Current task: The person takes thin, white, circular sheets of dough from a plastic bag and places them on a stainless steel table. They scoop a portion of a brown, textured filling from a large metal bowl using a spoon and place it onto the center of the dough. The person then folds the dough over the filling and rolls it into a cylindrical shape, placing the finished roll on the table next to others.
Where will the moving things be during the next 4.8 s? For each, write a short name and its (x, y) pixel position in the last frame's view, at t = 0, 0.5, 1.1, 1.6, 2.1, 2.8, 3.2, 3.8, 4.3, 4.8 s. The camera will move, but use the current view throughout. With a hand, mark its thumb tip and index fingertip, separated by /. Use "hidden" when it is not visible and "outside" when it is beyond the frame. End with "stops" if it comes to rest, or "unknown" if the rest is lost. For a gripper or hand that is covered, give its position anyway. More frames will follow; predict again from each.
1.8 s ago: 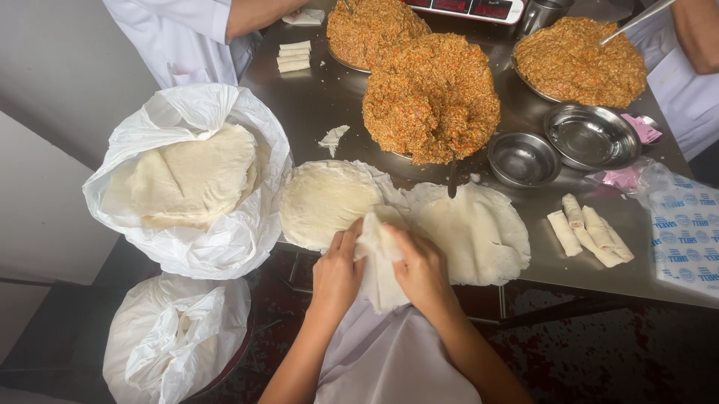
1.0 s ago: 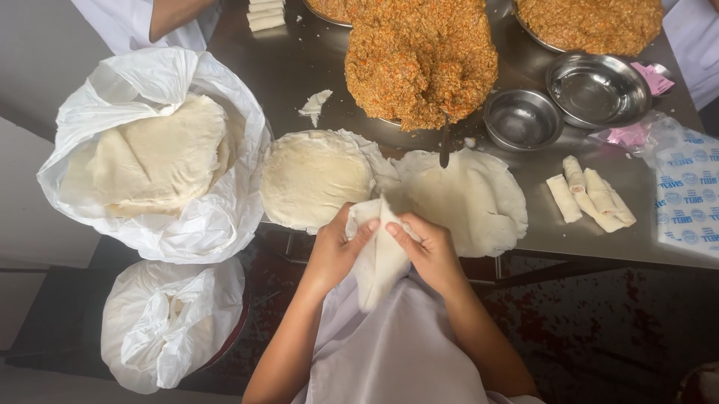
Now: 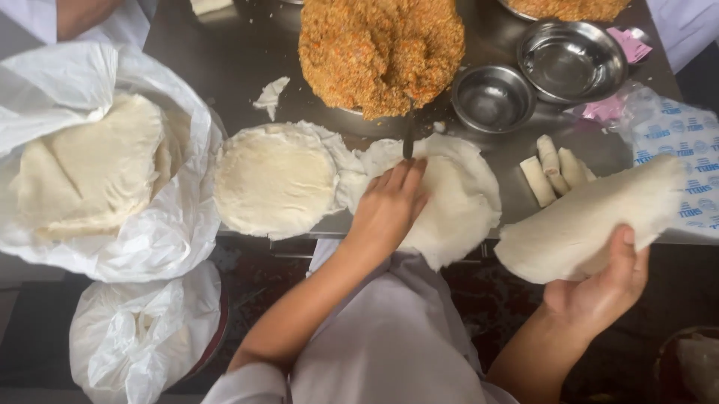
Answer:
thin white dough sheet: (586, 222) (428, 196) (425, 194) (427, 197) (435, 188) (431, 200) (425, 212) (412, 231) (398, 236) (406, 231)
thin white dough sheet: hidden hidden hidden hidden hidden hidden (403, 219) (407, 238) (392, 238) (401, 236)
left hand: (423, 197)/(422, 162) (373, 208)/(383, 202) (375, 210)/(390, 216) (401, 219)/(395, 212) (396, 222)/(398, 223) (386, 213)/(394, 207) (365, 213)/(375, 211) (383, 238)/(404, 214) (368, 218)/(378, 202) (386, 245)/(402, 199)
right hand: (628, 229)/(630, 202) (409, 225)/(404, 196) (390, 224)/(393, 214) (407, 218)/(404, 210) (404, 223)/(403, 219) (419, 216)/(413, 206) (436, 207)/(428, 199) (428, 217)/(416, 210) (437, 215)/(428, 200) (415, 230)/(414, 198)

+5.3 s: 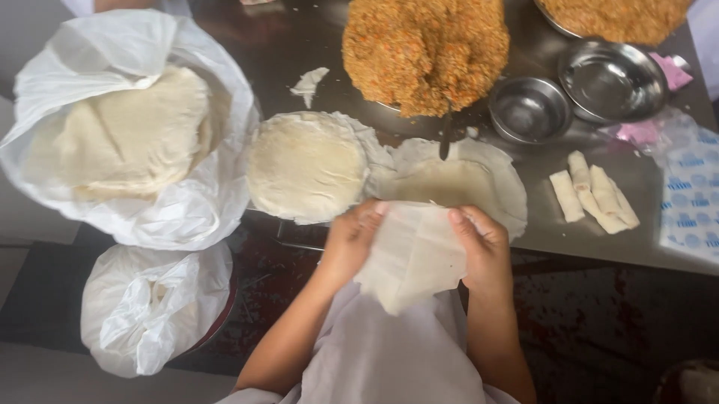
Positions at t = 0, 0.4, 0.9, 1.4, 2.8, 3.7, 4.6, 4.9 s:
thin white dough sheet: (413, 254) (473, 245) (541, 214) (452, 207) (491, 179) stops
thin white dough sheet: (402, 254) (361, 218) (465, 227) hidden hidden hidden hidden hidden
thin white dough sheet: (306, 166) (306, 166) (306, 166) (310, 164) (429, 212) (424, 240) (420, 240) (432, 251)
thin white dough sheet: hidden hidden hidden hidden (424, 211) (420, 243) (397, 246) (426, 250)
metal spoon: (445, 136) (445, 136) (445, 136) (453, 125) (505, 122) stops
left hand: (383, 209)/(391, 207) (317, 175)/(336, 186) (476, 200)/(482, 179) (320, 221)/(333, 194) (375, 225)/(383, 227) (393, 228)/(413, 217) (360, 197)/(371, 204) (413, 239)/(393, 206)
right hand: (453, 211)/(444, 212) (524, 215)/(515, 213) (555, 236)/(571, 209) (441, 161)/(432, 151) (387, 241)/(392, 229) (419, 225)/(420, 212) (485, 200)/(473, 209) (423, 231)/(415, 234)

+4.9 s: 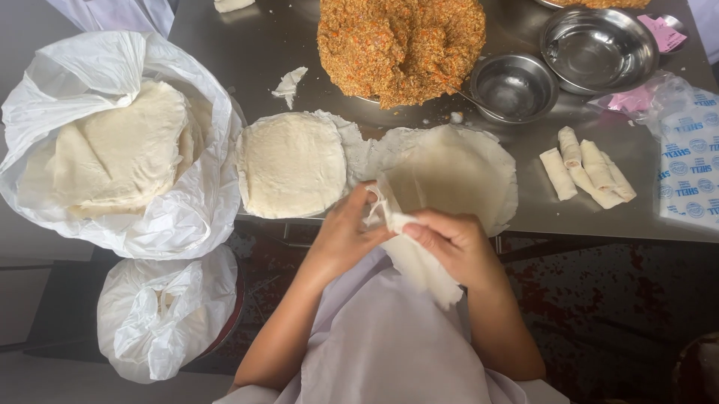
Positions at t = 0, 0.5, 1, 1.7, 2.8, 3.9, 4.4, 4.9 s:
thin white dough sheet: (418, 241) (439, 255) (517, 224) (582, 243) (445, 194) (446, 200) (432, 205) (427, 222)
thin white dough sheet: (410, 241) (400, 258) (400, 246) (455, 191) (456, 171) stops
left hand: (400, 231)/(378, 200) (384, 219)/(384, 215) (361, 208)/(354, 223) (406, 158)/(423, 148) (412, 210)/(414, 204) (417, 212)/(412, 223) (399, 212)/(400, 216) (402, 204)/(401, 213)
right hand: (406, 223)/(399, 226) (485, 210)/(472, 215) (614, 197)/(589, 147) (634, 216)/(655, 204) (429, 215)/(418, 211) (427, 213)/(423, 214) (437, 203)/(435, 205) (432, 204)/(427, 207)

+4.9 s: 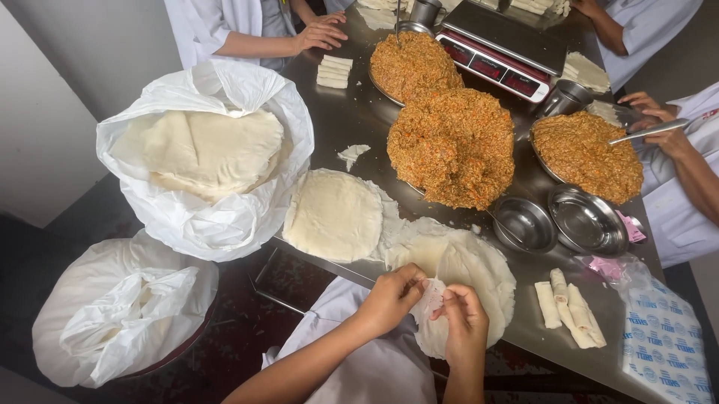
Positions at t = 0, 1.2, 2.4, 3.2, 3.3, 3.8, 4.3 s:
thin white dough sheet: (444, 305) (453, 299) (434, 316) (427, 314) (429, 314) (419, 313) (433, 300)
thin white dough sheet: (431, 309) (440, 300) (429, 317) (422, 314) (424, 314) (413, 313) (424, 300)
left hand: (424, 283)/(420, 290) (413, 289)/(430, 277) (408, 298)/(440, 273) (404, 292)/(427, 266) (426, 297)/(434, 267) (406, 287)/(423, 267) (400, 293)/(427, 260)
right hand: (449, 292)/(443, 293) (465, 300)/(455, 290) (463, 301)/(456, 285) (455, 303)/(450, 288) (435, 301)/(444, 275) (445, 308)/(440, 274) (463, 307)/(455, 278)

